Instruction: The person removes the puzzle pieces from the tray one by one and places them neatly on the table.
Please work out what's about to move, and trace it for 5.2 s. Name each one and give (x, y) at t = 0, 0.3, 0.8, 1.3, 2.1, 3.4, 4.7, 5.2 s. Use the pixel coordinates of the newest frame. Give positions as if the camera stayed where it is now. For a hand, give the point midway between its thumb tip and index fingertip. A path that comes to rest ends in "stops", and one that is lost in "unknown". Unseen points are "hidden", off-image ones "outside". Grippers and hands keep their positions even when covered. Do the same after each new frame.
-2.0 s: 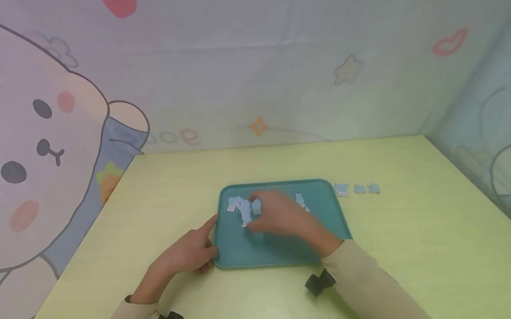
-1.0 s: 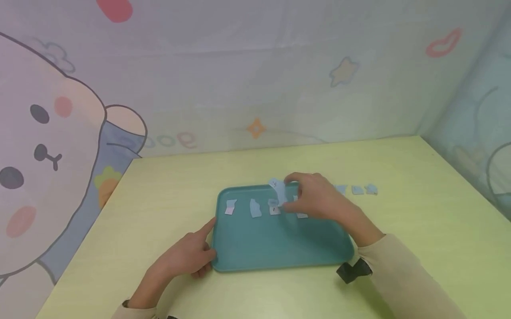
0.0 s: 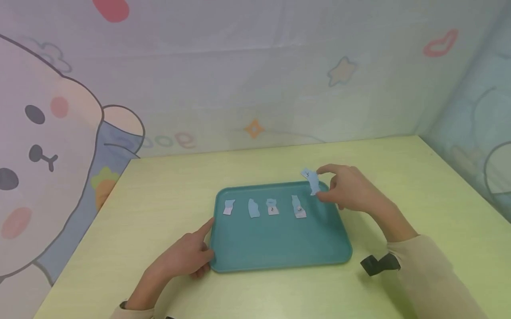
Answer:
long curved light blue puzzle piece: (312, 181) (321, 176) (336, 168) (351, 164) (371, 166) (383, 179) (383, 182) (381, 184)
right hand: (312, 183) (319, 179) (334, 172) (348, 168) (365, 169) (377, 179) stops

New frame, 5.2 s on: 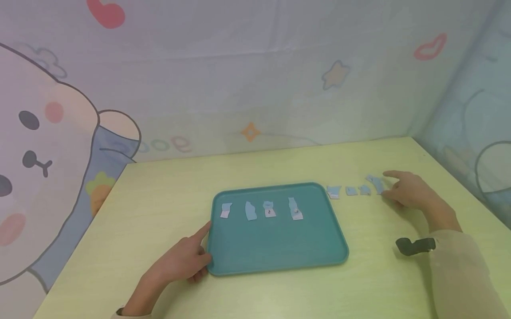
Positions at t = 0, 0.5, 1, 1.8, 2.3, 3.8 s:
right hand: (373, 182) (366, 169) (338, 169) (294, 199) (292, 204) (293, 204)

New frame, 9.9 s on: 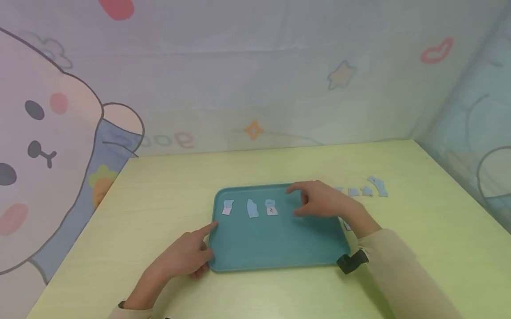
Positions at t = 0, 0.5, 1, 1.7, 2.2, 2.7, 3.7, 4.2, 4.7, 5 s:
short blue and pink puzzle piece with dark mark: (271, 207) (271, 207) (271, 207) (271, 207) (269, 207) (269, 205) (280, 207) (289, 202) (311, 196) (323, 192)
right hand: (287, 201) (279, 202) (271, 204) (269, 203) (269, 203) (270, 202) (280, 204) (290, 200) (311, 194) (321, 191)

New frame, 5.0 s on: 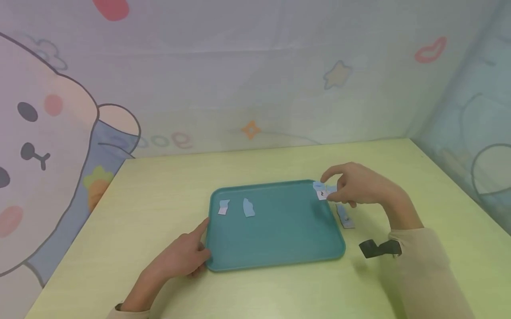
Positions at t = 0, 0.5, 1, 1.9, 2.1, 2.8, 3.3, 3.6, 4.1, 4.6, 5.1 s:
short blue and pink puzzle piece with dark mark: (320, 191) (332, 187) (342, 189) (358, 201) (359, 205) (359, 211) stops
right hand: (319, 190) (328, 187) (339, 188) (353, 199) (354, 202) (356, 209) (355, 206) (350, 201) (339, 194) (322, 191) (303, 193)

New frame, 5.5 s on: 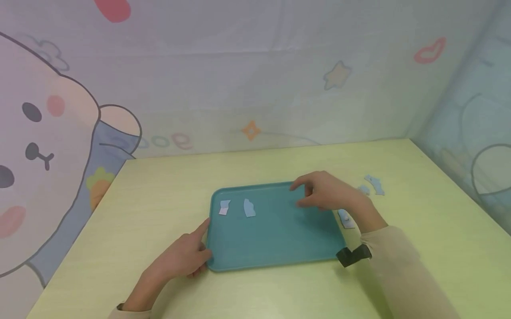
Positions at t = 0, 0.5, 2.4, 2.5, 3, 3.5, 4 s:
right hand: (290, 196) (276, 198) (253, 205) (252, 205) stops

